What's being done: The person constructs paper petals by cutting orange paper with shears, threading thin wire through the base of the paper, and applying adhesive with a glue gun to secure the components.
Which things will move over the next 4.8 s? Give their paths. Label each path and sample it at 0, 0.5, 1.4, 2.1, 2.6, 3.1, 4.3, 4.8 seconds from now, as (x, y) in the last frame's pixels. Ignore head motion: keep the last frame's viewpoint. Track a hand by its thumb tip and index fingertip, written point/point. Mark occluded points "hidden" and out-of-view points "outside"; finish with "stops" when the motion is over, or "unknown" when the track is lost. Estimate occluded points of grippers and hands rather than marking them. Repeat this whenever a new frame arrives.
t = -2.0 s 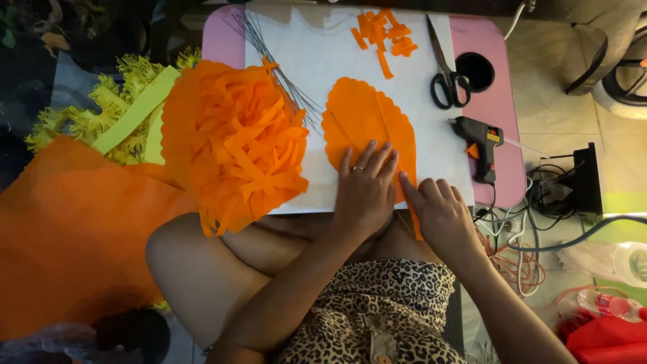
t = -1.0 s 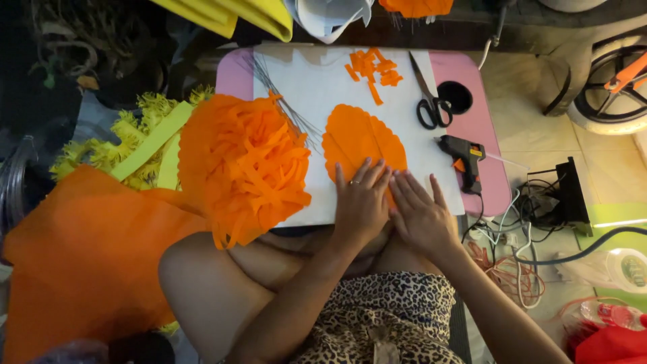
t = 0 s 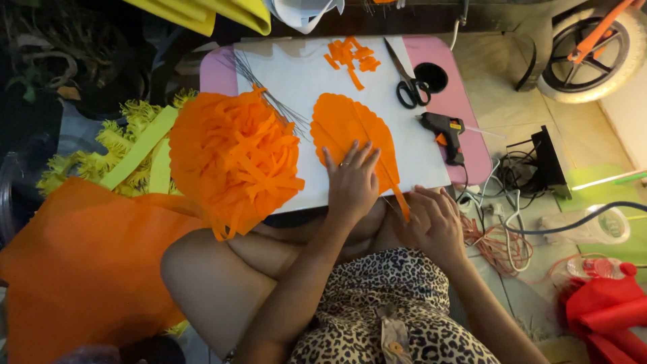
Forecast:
orange paper petal with wires: (354, 140) (352, 139) (353, 136) (350, 136) (345, 144) (341, 144) (342, 145) (350, 150)
black-handled scissors: (406, 78) (406, 78) (403, 75) (421, 97) (437, 221) (410, 214) (408, 214) (433, 228)
short orange paper offcut: (403, 205) (397, 199) (397, 163) (388, 160) (365, 183) (361, 185) (361, 188) (357, 126)
left hand: (371, 172)/(380, 150) (386, 192)/(389, 180) (384, 191)/(394, 181) (382, 185)/(390, 177) (363, 191)/(373, 190) (359, 193)/(369, 192) (358, 193)/(369, 190) (358, 131)/(365, 129)
right hand: (409, 216)/(410, 192) (405, 213)/(399, 210) (413, 91)/(417, 79) (425, 112)/(426, 103) (455, 239)/(446, 220) (423, 224)/(419, 212) (429, 217)/(412, 203) (436, 254)/(438, 232)

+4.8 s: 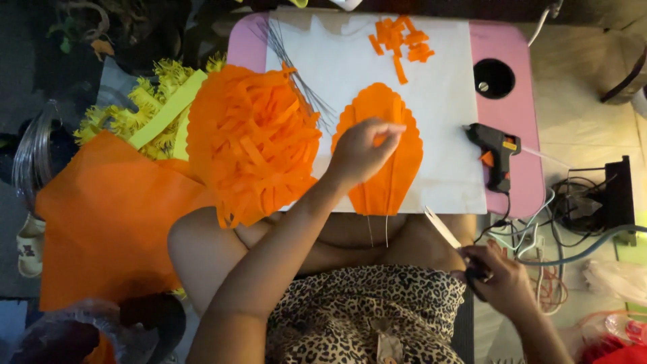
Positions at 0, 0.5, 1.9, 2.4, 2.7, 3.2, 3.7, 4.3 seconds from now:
orange paper petal with wires: (382, 152) (382, 152) (375, 152) (376, 125) (333, 95) (315, 204) (306, 206) (307, 208)
black-handled scissors: (460, 250) (460, 256) (457, 234) (486, 239) (485, 235) (423, 250) (413, 248) (410, 243)
short orange paper offcut: (396, 129) (383, 48) (384, 56) stops
left hand: (396, 133)/(406, 130) (389, 65)/(395, 67) (375, 211)/(377, 211) (398, 187)/(384, 187) (405, 198)/(381, 165) (392, 191)/(366, 168) (385, 187)/(357, 169) (387, 191)/(358, 171)
right hand: (457, 277)/(464, 254) (450, 280)/(461, 260) (449, 261)/(461, 237) (463, 262)/(474, 246) (459, 254)/(469, 240) (408, 283)/(410, 256) (395, 279)/(402, 254) (392, 266)/(404, 246)

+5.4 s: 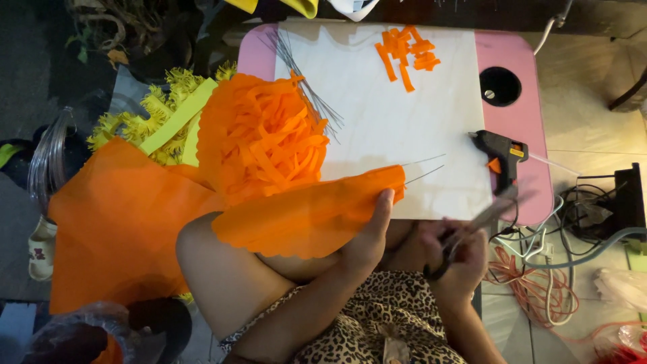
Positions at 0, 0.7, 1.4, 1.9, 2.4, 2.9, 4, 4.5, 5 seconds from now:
orange paper petal with wires: (306, 214) (298, 221) (268, 227) (192, 115) outside outside outside stops
black-handled scissors: (467, 231) (435, 176) (464, 168) (438, 155) (434, 148) (445, 142) (436, 129) (438, 116) (427, 121)
left hand: (389, 198)/(363, 175) (382, 201)/(357, 180) (341, 208)/(306, 183) (301, 163)/(294, 147) outside outside unknown
right hand: (427, 235)/(448, 227) (400, 196)/(418, 187) (427, 183)/(450, 172) (418, 168)/(432, 153) (414, 162)/(428, 148) (422, 153)/(435, 143) (420, 141)/(433, 128) (418, 133)/(430, 119) (408, 139)/(418, 126)

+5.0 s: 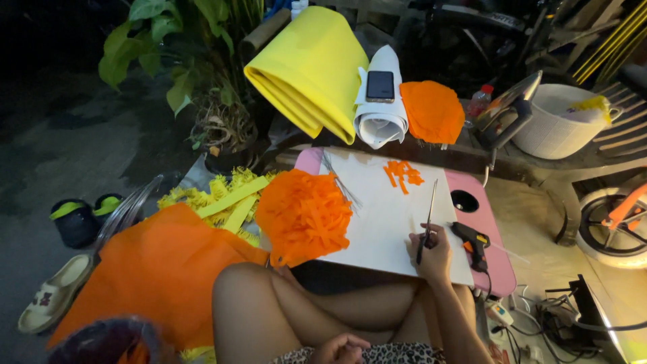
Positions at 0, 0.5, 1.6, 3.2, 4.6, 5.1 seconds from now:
black-handled scissors: (428, 224) (442, 230) (443, 219) (464, 236) hidden (397, 196)
left hand: (359, 347)/(368, 347) outside outside (419, 266)/(416, 262) unknown
right hand: (414, 236)/(422, 228) (421, 241)/(432, 232) (424, 232)/(433, 223) (438, 243)/(445, 240) unknown

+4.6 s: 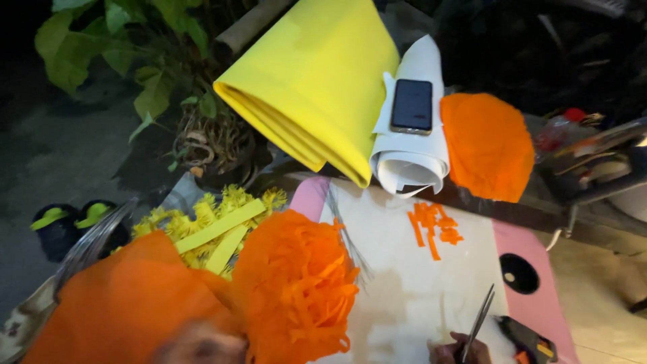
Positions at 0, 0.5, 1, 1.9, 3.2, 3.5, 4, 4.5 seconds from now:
black-handled scissors: hidden (403, 241) (394, 226) stops
bunch of orange paper strips: (306, 288) (306, 288) (306, 288) (311, 290) (363, 352) outside stops

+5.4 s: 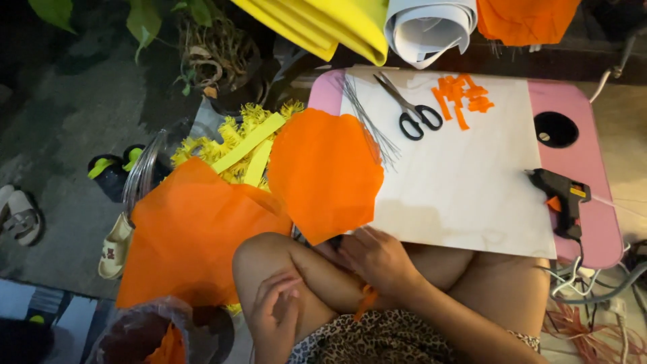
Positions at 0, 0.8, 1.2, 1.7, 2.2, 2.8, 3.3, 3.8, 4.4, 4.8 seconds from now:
black-handled scissors: (408, 108) (408, 108) (408, 108) (408, 108) (415, 94) (398, 90) stops
plain orange paper petal: (326, 174) (343, 150) (357, 241) (451, 181) (467, 168) (472, 162) (461, 167) stops
single thin wire: hidden hidden hidden hidden hidden hidden hidden (384, 116) (399, 116) (464, 163)
left hand: (293, 289)/(300, 282) (288, 288)/(297, 283) (279, 284)/(326, 250) (436, 196)/(432, 182) (436, 123)/(444, 109) (429, 115)/(427, 110) (382, 150)/(386, 146) (302, 236)/(310, 231) (317, 233)/(326, 228) (377, 224)/(388, 212)
right hand: (343, 248)/(352, 255) (350, 189)/(348, 183) (372, 304)/(362, 303) (453, 238)/(451, 214) (447, 214)/(452, 192) (454, 211)/(458, 184) (443, 214)/(449, 183) (402, 136)/(410, 139) (418, 127)/(425, 133) (489, 182)/(491, 185)

